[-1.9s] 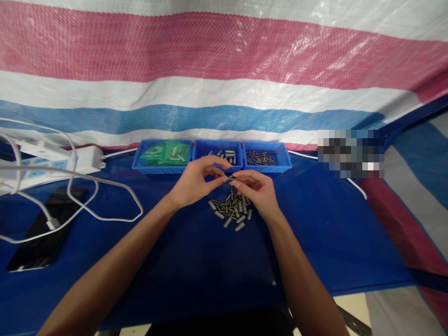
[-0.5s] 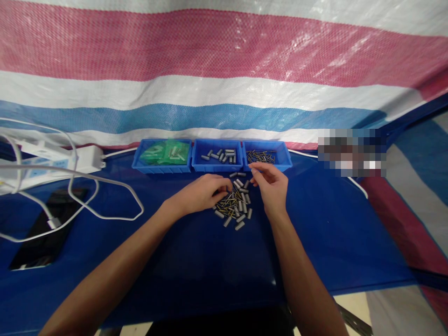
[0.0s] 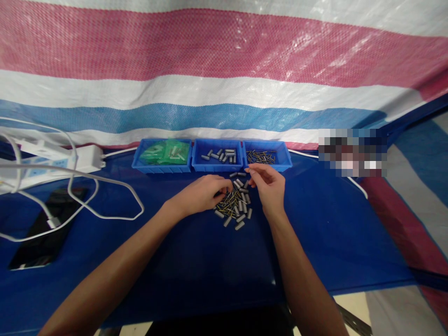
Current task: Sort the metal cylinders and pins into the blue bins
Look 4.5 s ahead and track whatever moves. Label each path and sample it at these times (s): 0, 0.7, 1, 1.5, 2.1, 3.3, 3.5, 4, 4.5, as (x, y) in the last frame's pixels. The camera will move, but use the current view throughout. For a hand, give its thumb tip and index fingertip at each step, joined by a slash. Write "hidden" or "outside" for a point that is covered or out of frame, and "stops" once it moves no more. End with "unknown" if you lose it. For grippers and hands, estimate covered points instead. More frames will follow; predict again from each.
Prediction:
thin metal pin: hidden hidden hidden hidden hidden hidden (221, 188) (228, 182) (233, 176)
left hand: (222, 194)/(230, 195) (226, 182)/(230, 182) (227, 178)/(230, 171) (226, 173)/(230, 173) (226, 179)/(230, 174) (221, 189)/(219, 194) (218, 186)/(217, 191) (225, 183)/(228, 182) (227, 177)/(230, 177)
right hand: (250, 170)/(249, 167) (247, 172)/(245, 169) (239, 176)/(237, 172) (238, 178)/(237, 170) (234, 182)/(233, 178) (253, 169)/(254, 165) (253, 170)/(253, 165) (247, 172)/(247, 168) (242, 177)/(241, 170)

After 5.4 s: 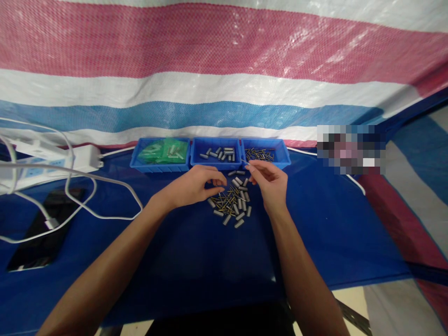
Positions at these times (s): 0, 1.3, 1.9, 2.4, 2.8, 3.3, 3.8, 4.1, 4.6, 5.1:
left hand: (223, 188)/(227, 188) (227, 183)/(229, 182) (229, 177)/(228, 174) (230, 174)/(221, 184) (232, 178)/(224, 179) (219, 190)/(223, 191) (224, 190)/(223, 193) (220, 190)/(221, 196) (225, 181)/(225, 181) (225, 173)/(225, 171)
right hand: (249, 167)/(249, 163) (245, 170)/(245, 165) (235, 178)/(235, 172) (234, 179)/(234, 175) (235, 178)/(234, 174) (254, 165)/(259, 155) (251, 166)/(253, 162) (250, 166)/(251, 162) (246, 168)/(246, 164) (241, 173)/(240, 168)

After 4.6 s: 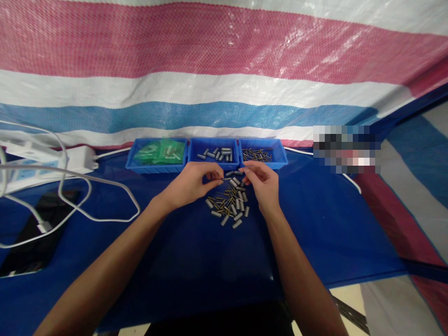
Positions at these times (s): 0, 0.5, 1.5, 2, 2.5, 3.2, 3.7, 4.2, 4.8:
left hand: (222, 181)/(222, 181) (222, 173)/(222, 172) (224, 176)/(221, 171) (226, 177)/(222, 171) (220, 191)/(225, 192) (222, 193)/(224, 194) (220, 189)/(219, 193) (224, 178)/(224, 175) (224, 172)/(223, 166)
right hand: (244, 168)/(244, 164) (238, 173)/(237, 168) (230, 180)/(230, 175) (231, 176)/(230, 174) (250, 164)/(254, 157) (250, 164)/(252, 160) (250, 165)/(251, 161) (240, 170)/(240, 168) (232, 179)/(231, 172)

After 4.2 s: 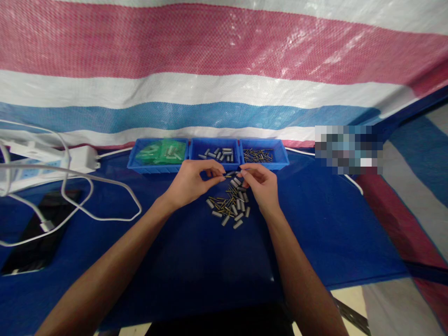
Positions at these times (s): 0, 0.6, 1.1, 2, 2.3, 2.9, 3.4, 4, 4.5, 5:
left hand: (225, 178)/(225, 176) (225, 172)/(224, 166) (226, 177)/(226, 167) (229, 195)/(237, 196) (225, 192)/(232, 193) (226, 180)/(231, 179) (228, 171)/(225, 169) (229, 176)/(228, 170) (225, 192)/(233, 191) (221, 190)/(224, 192)
right hand: (240, 171)/(241, 168) (232, 180)/(232, 172) (232, 179)/(231, 174) (254, 164)/(256, 160) (252, 164)/(254, 161) (241, 171)/(241, 168) (231, 181)/(231, 173) (234, 177)/(234, 174) (252, 165)/(255, 157) (248, 167)/(249, 163)

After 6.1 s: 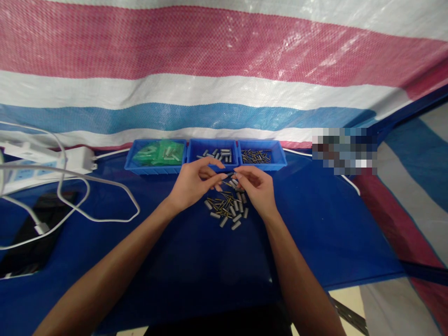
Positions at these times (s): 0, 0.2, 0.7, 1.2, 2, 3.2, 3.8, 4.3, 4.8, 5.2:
left hand: (228, 177)/(224, 170) (224, 173)/(224, 168) (227, 177)/(221, 167) (227, 180)/(222, 169) (223, 193)/(230, 192) (220, 190)/(222, 192) (223, 179)/(226, 183) (228, 174)/(225, 167) (229, 178)/(220, 166) (229, 180)/(222, 169)
right hand: (236, 175)/(234, 172) (234, 176)/(231, 173) (232, 178)/(231, 174) (232, 179)/(230, 176) (252, 165)/(255, 160) (250, 168)/(249, 164) (246, 169)/(246, 166) (229, 184)/(230, 172) (233, 179)/(236, 178) (233, 178)/(233, 176)

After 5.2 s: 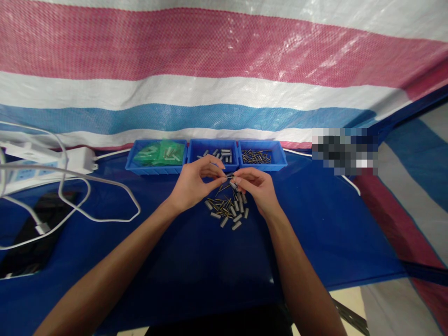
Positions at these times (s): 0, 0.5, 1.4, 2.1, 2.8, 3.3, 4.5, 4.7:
left hand: (229, 181)/(223, 169) (225, 185)/(223, 175) (215, 190)/(225, 181) (215, 186)/(221, 183) (212, 183)/(217, 181) (216, 184)/(222, 180) (219, 185)/(217, 187) (219, 186)/(217, 188)
right hand: (234, 178)/(233, 176) (237, 175)/(238, 171) (248, 169)/(247, 167) (247, 169)/(245, 167) (248, 169)/(246, 167) (248, 170)/(246, 167) (230, 180)/(229, 175) (228, 182)/(227, 178)

